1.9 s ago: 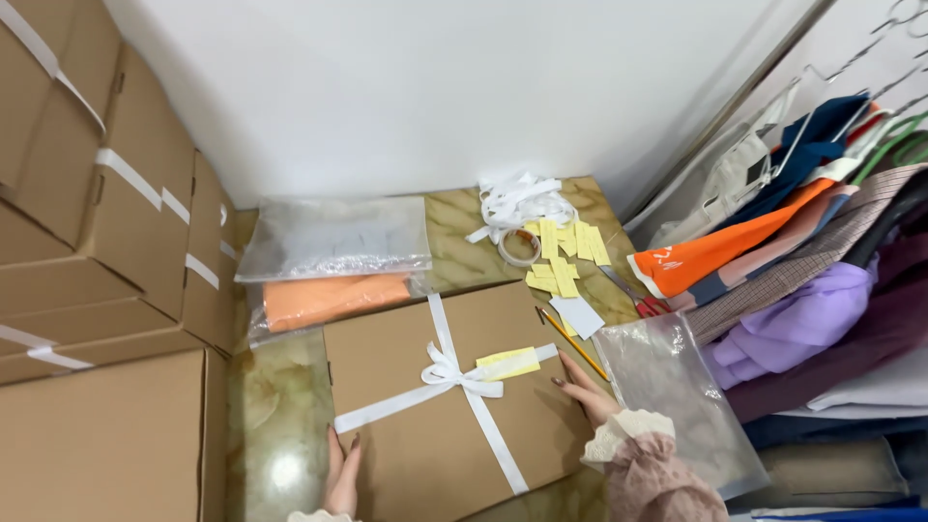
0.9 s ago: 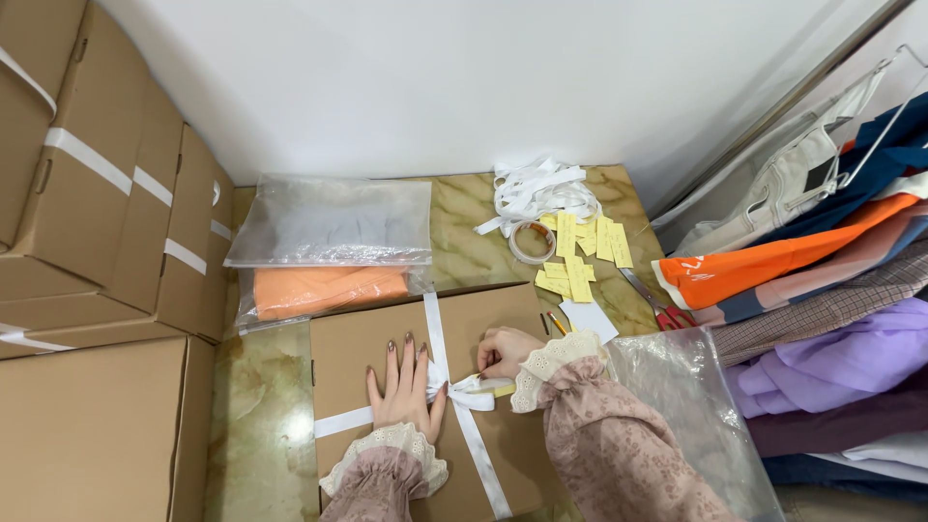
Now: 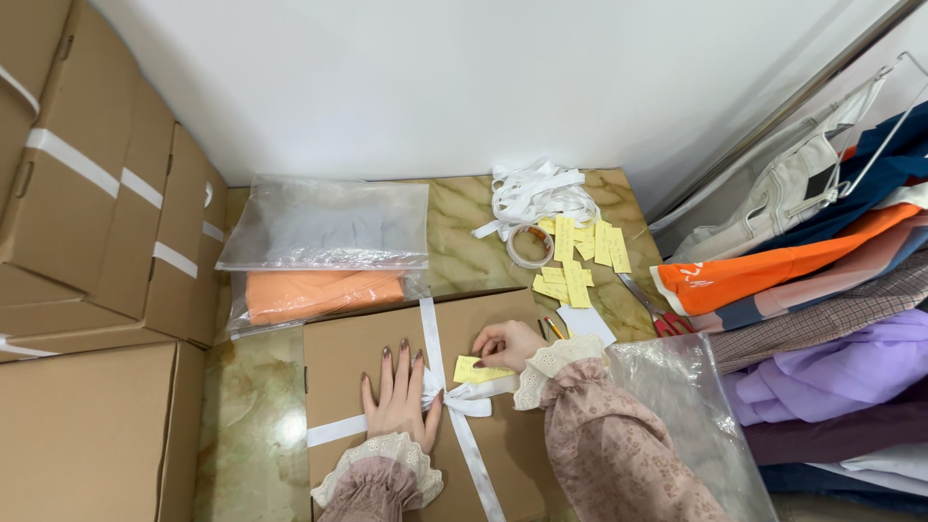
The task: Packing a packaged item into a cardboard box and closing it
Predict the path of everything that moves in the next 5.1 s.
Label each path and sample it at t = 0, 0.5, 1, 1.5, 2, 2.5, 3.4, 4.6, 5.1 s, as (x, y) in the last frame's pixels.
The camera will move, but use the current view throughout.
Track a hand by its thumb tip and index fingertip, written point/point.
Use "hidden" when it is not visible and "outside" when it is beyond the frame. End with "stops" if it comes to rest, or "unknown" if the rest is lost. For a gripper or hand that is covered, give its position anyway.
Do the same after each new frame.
yellow paper label: (480, 368) (565, 282) (569, 264) (569, 268) hidden hidden hidden hidden hidden
left hand: (438, 392)/(419, 355) (439, 393)/(419, 353) (440, 392)/(420, 352) (438, 394)/(413, 354) (435, 395)/(402, 360) (436, 395)/(403, 358) (434, 398)/(402, 359) (434, 396)/(405, 360) (442, 408)/(438, 395)
right hand: (477, 368)/(476, 356) (573, 274)/(574, 268) (579, 257)/(603, 253) (504, 372)/(499, 354) (463, 386)/(467, 391) (526, 324)/(527, 329) (440, 379)/(448, 367) (488, 371)/(489, 372) (473, 396)/(475, 394)

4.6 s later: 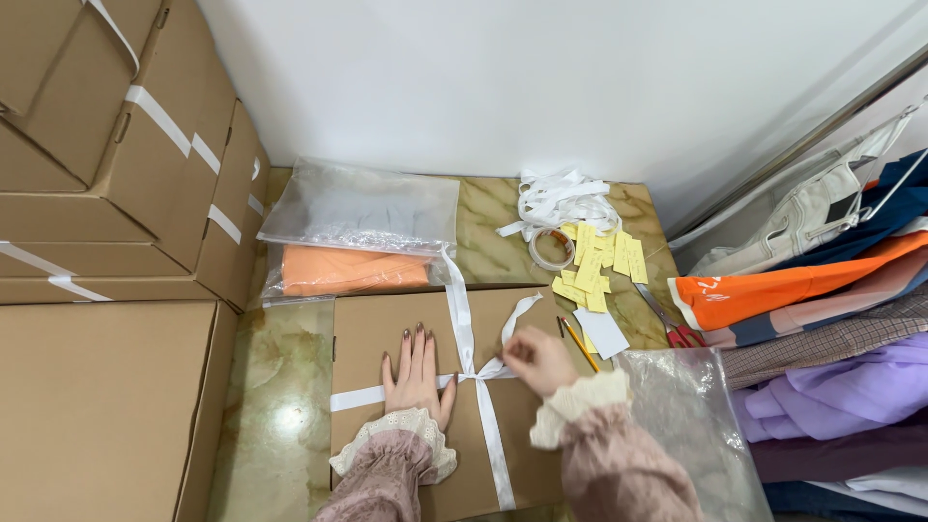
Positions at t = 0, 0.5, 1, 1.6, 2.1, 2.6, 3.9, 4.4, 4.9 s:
left hand: (453, 374)/(429, 337) (460, 387)/(456, 374) (471, 382)/(464, 383) (468, 382)/(466, 388) (466, 383)/(464, 389) (465, 383)/(464, 387) (470, 386)/(463, 380) (466, 383)/(460, 389) (460, 377)/(455, 389)
right hand: (506, 356)/(507, 357) (489, 380)/(492, 378) (497, 388)/(499, 392) (495, 386)/(500, 390) (486, 385)/(487, 383) (489, 390)/(489, 379) (487, 387)/(486, 388) stops

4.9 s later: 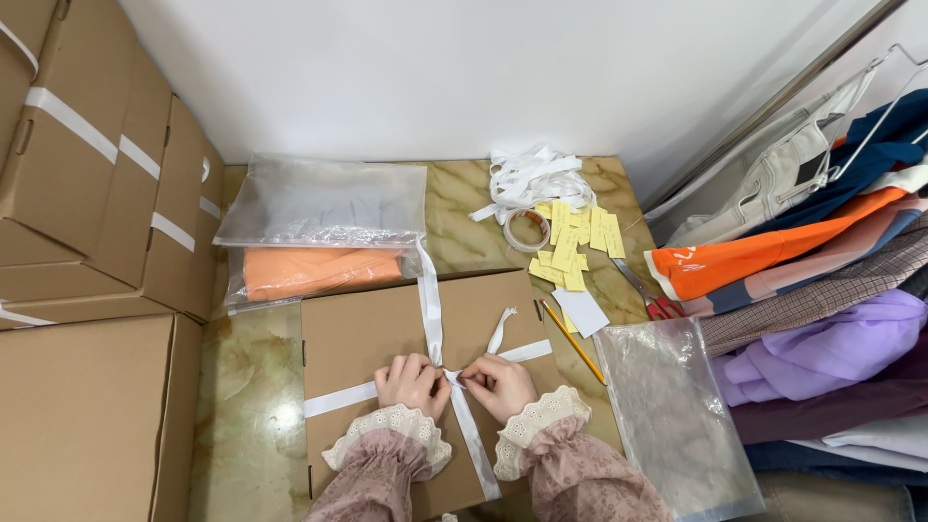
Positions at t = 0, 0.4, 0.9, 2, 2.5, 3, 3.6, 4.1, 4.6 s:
left hand: (438, 371)/(434, 383) (435, 368)/(433, 373) (433, 370)/(431, 373) (434, 372)/(431, 375) (446, 379)/(438, 361) (443, 375)/(437, 375) (429, 373)/(425, 373) (449, 384)/(440, 368) (455, 384)/(441, 373)
right hand: (466, 380)/(464, 381) (463, 381)/(465, 381) (463, 361)/(461, 361) (451, 370)/(454, 374) (460, 371)/(461, 374) (462, 372)/(462, 377) (481, 367)/(482, 374) (476, 381)/(470, 359) (471, 371)/(471, 373)

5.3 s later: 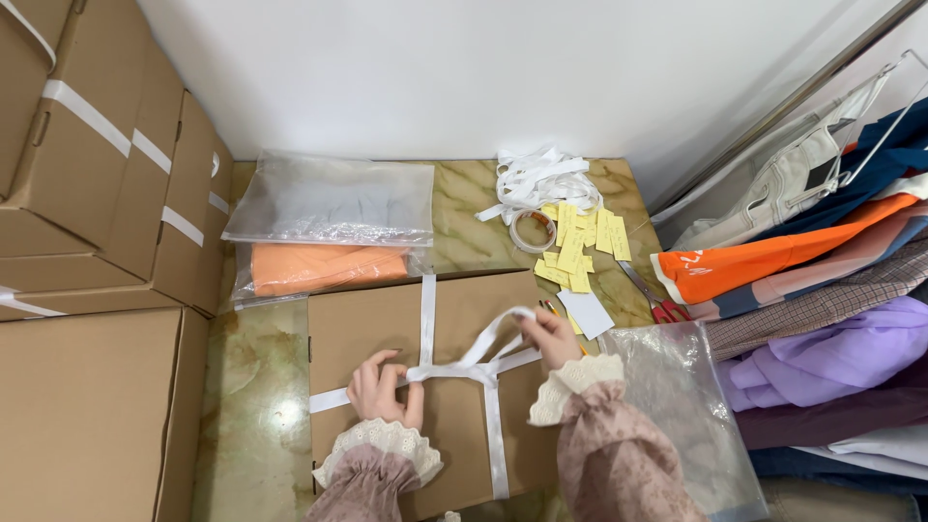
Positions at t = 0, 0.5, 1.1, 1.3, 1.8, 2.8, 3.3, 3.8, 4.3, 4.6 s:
white ribbon: (464, 370) (458, 365) (462, 358) (468, 359) (462, 356) (424, 363) (427, 376) (441, 366) (430, 377) (423, 373)
left hand: (412, 381)/(409, 378) (442, 455)/(437, 443) (423, 394)/(413, 375) (430, 382)/(409, 344) (425, 386)/(410, 348) (428, 387)/(406, 353) (427, 390)/(406, 356) (426, 391)/(409, 354) (427, 397)/(405, 352) (411, 393)/(390, 354)
right hand: (517, 318)/(521, 332) (498, 316)/(518, 279) (480, 384)/(488, 385) (526, 384)/(520, 383) (672, 341)/(674, 330) (421, 323)/(421, 325) (489, 160)/(471, 145) (454, 373)/(451, 351) (436, 390)/(439, 380) (437, 377)/(437, 380)

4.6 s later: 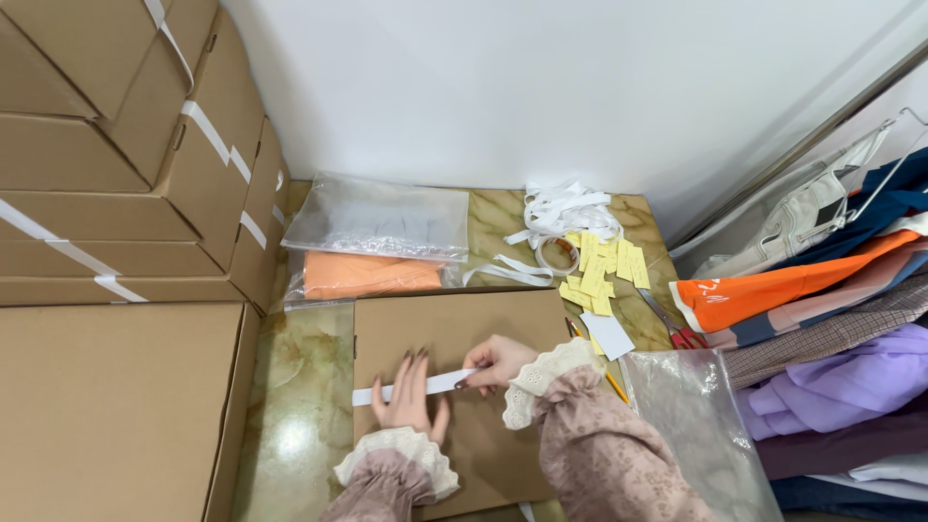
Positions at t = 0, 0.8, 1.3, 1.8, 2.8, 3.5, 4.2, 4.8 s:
white ribbon: (452, 380) (450, 269) (522, 276) (579, 266) (537, 312) (499, 314) (615, 263) (568, 253)
left hand: (441, 397)/(425, 358) (395, 305)/(423, 311) (566, 332)/(552, 267) (583, 333)/(564, 341) (478, 315)/(465, 339) (488, 324)/(471, 346) (511, 308)/(489, 342) (446, 271)/(424, 291)
right hand: (466, 384)/(465, 387) (530, 216)/(528, 232) (534, 231)/(536, 248) (647, 176)/(643, 189) (680, 272)/(692, 260) (510, 304)/(534, 333) (765, 228)/(763, 240) (720, 239)/(714, 262)

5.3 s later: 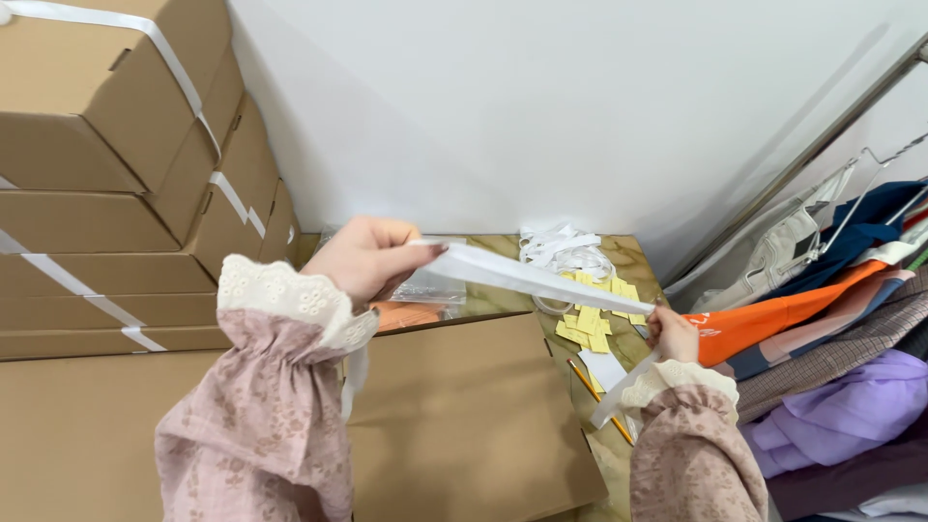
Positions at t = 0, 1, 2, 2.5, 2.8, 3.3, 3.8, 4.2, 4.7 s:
white ribbon: (529, 278) (482, 284) (504, 331) (504, 341) (526, 323) (519, 313) (510, 326) (467, 350) (476, 406)
left hand: (433, 250)/(407, 273) (440, 237)/(445, 241) (492, 354)/(507, 368) (571, 386)/(527, 377) (545, 358)/(537, 341) (489, 327)/(484, 331) (483, 332)/(471, 341) (456, 352)/(459, 355) (478, 446)/(456, 416)
right hand: (651, 312)/(650, 318) (504, 336)/(518, 358) (522, 333)/(541, 342) (483, 311)/(503, 333) (545, 269)/(555, 293) (588, 304)/(575, 298) (446, 412)/(449, 357) (465, 422)/(478, 430) (492, 412)/(494, 409)

